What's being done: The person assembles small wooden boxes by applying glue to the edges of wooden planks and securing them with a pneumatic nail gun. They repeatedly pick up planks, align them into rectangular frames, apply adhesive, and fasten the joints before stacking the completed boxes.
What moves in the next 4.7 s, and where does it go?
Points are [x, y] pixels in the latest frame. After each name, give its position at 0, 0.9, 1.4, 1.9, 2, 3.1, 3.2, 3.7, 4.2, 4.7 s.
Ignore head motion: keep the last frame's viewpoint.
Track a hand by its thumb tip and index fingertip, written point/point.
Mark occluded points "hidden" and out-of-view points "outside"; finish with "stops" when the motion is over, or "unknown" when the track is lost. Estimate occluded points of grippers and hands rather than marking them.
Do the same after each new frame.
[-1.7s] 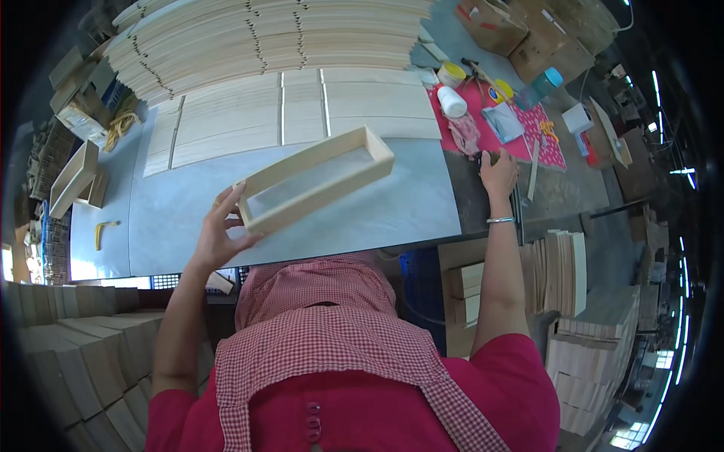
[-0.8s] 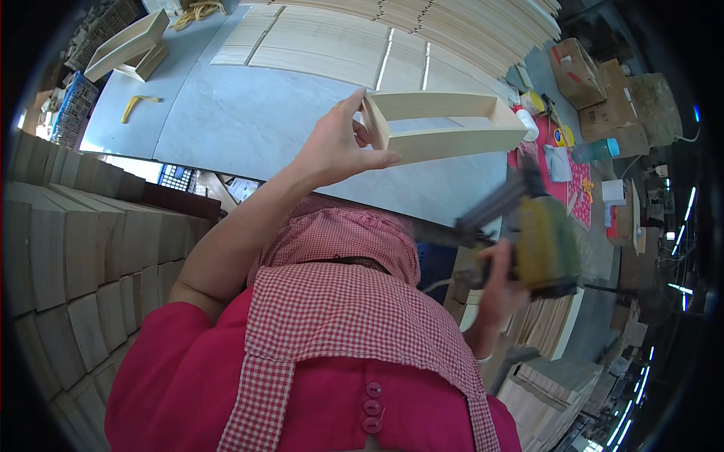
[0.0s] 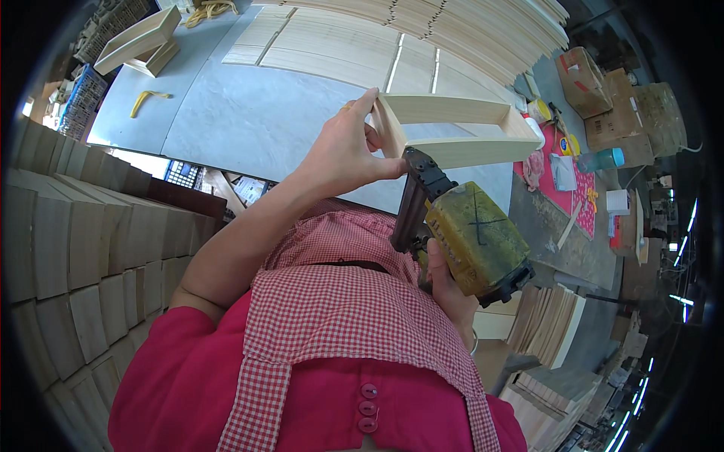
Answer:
rectangular wooden box frame: [457, 130] [445, 123] [443, 120] [444, 124] [435, 137] [396, 143] stops
yellow pneumatic nail gun: [464, 232] [457, 234] [454, 232] [475, 228] [502, 226] [542, 225] stops
white glue bottle with red nozzle: [535, 132] [535, 132] [535, 132] [535, 132] [535, 132] [535, 132] [533, 128] [551, 140] [486, 141] [390, 146]
left hand: [406, 172]/[372, 94] [404, 149]/[358, 105] [404, 146]/[358, 99] [378, 121]/[360, 123] [365, 114]/[356, 135] [283, 109]/[273, 136] [281, 107]/[271, 136] [356, 168]/[361, 159] [387, 186]/[401, 176] [380, 214]/[381, 204]
right hand: [427, 249]/[430, 233] [414, 259]/[435, 231] [415, 256]/[424, 238] [447, 244]/[459, 237] [471, 239]/[483, 235] [531, 144]/[549, 145] [526, 133]/[543, 138] [540, 133]/[557, 144] [489, 146]/[502, 141] [392, 159]/[418, 126]

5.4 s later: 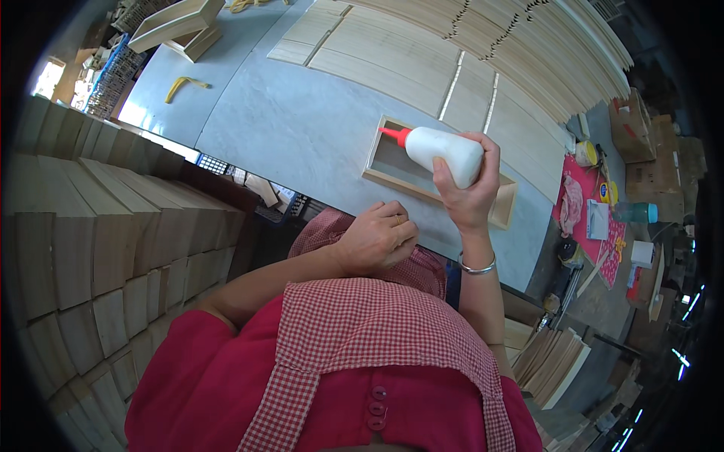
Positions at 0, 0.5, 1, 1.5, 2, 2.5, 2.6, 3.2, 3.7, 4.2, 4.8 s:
white glue bottle with red nozzle: [441, 153] [469, 158] [522, 197] [550, 224] [543, 258] [451, 213] [438, 202] [489, 234] [530, 263] [556, 249] [583, 190]
left hand: [410, 243]/[410, 236] [406, 239]/[402, 238] [411, 244]/[409, 244] [416, 248]/[414, 246] [419, 250]/[416, 248] [420, 265]/[415, 253] [416, 264]/[412, 252] [423, 268]/[417, 258] [427, 270]/[419, 261] [423, 266]/[414, 259] [414, 245]/[408, 240]
right hand: [435, 161]/[468, 137] [462, 164]/[495, 144] [517, 200]/[546, 190] [546, 224]/[571, 221] [541, 260]/[567, 254] [452, 222]/[483, 202] [436, 209]/[470, 189] [489, 237]/[518, 225] [532, 265]/[552, 261] [554, 253]/[567, 260] [576, 185]/[586, 198]

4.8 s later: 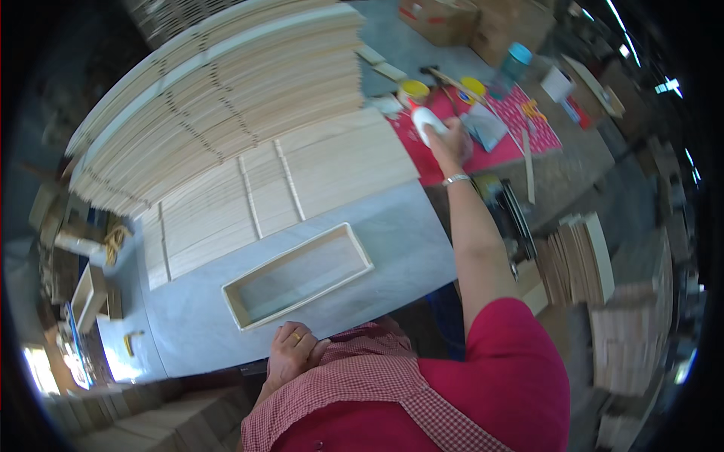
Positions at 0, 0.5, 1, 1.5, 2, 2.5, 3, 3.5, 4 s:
white glue bottle with red nozzle: [428, 123] [411, 130] stops
thin rectangular wooden panel: hidden [531, 304] [525, 300] [583, 288] [266, 302] [273, 288] [277, 287] [297, 271] [294, 275]
left hand: [323, 342]/[312, 345] [283, 327]/[284, 339] [311, 339]/[306, 347] [306, 348]/[298, 344] [249, 336]/[237, 330] [249, 333]/[240, 328] [248, 333]/[241, 329] [244, 334]/[237, 331] [240, 336]/[232, 332]
right hand: [417, 128]/[438, 124] [535, 238]/[546, 239] [503, 299]/[520, 316] [548, 282]/[579, 279] [344, 284]/[297, 249] [332, 278]/[287, 248] [332, 283]/[292, 250] [366, 242]/[366, 231] [373, 266]/[379, 266]

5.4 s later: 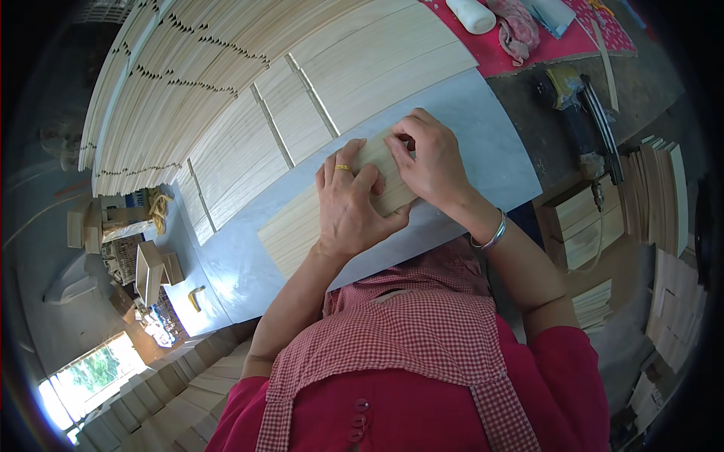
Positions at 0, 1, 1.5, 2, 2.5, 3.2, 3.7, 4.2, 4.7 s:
yellow pneumatic nail gun: [577, 113] [577, 113] [569, 95] [542, 177] [497, 212] [471, 179] [445, 144] [431, 133] [467, 180]
thin rectangular wooden panel: [337, 203] [344, 213] [341, 220] [346, 216] [351, 215] [351, 218] [352, 219] [353, 220] [334, 227]
left hand: [395, 207]/[374, 191] [399, 211]/[376, 197] [405, 209]/[378, 200] [411, 201]/[386, 186] [413, 202]/[391, 174] [413, 207]/[393, 176] unknown
right hand: [391, 141]/[399, 140] [438, 198]/[441, 198] [570, 127]/[583, 100] [534, 199]/[548, 183] [490, 240]/[508, 223] [465, 210]/[491, 204] [444, 173]/[475, 172] [434, 160]/[471, 163] [467, 211]/[490, 203]

